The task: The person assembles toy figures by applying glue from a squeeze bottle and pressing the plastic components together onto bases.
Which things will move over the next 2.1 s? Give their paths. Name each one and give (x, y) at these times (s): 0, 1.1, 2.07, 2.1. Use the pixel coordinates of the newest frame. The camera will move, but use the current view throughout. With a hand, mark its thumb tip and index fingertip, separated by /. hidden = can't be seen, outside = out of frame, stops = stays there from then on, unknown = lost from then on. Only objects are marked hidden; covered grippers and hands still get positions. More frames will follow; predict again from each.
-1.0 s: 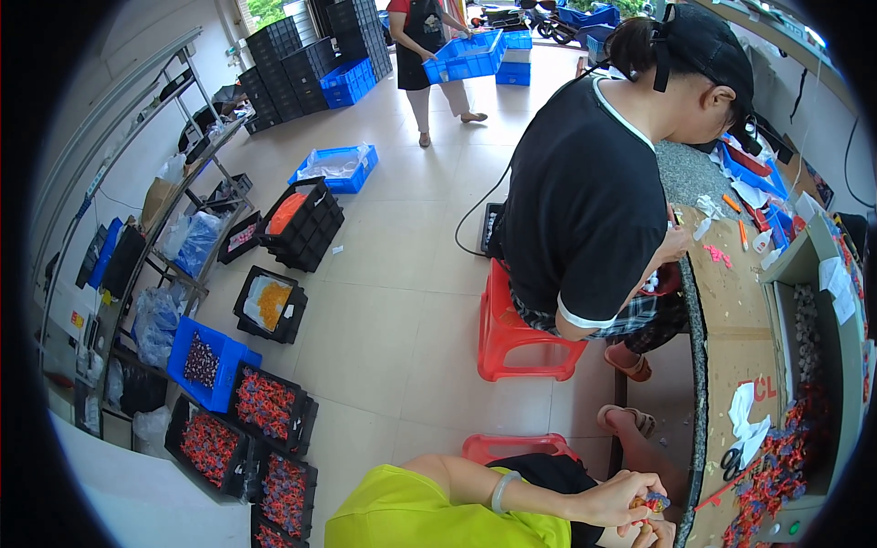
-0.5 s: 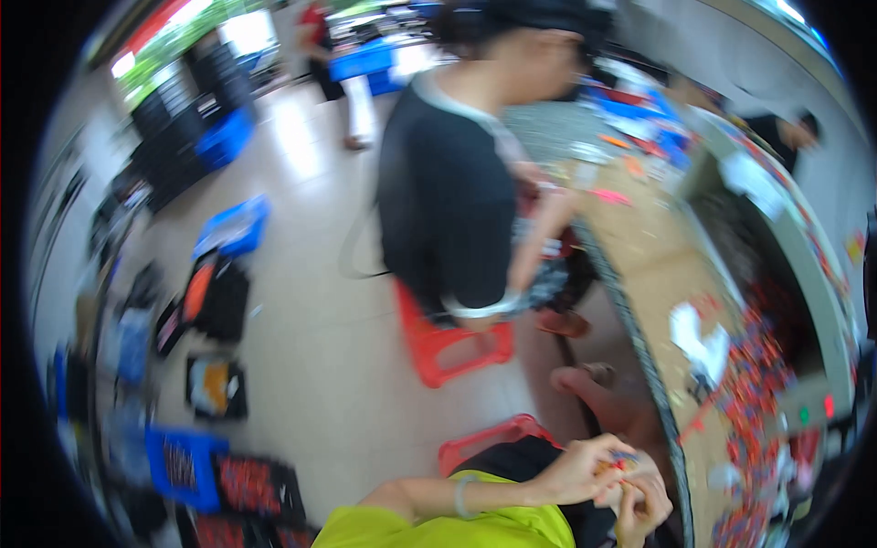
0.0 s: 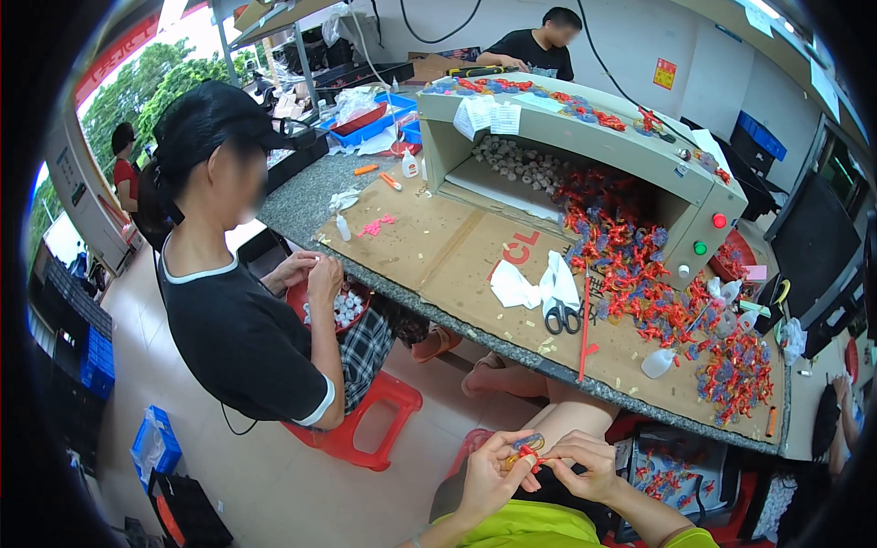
red and purple toy figure with gold base: (525, 453) (540, 448) (566, 441) (563, 441)
left hand: (533, 458)/(532, 433) (545, 455)/(547, 431) (570, 449)/(572, 429) (567, 448)/(568, 428)
right hand: (553, 460)/(552, 455) (565, 461)/(566, 452) (583, 455)/(584, 451) (582, 455)/(583, 452)

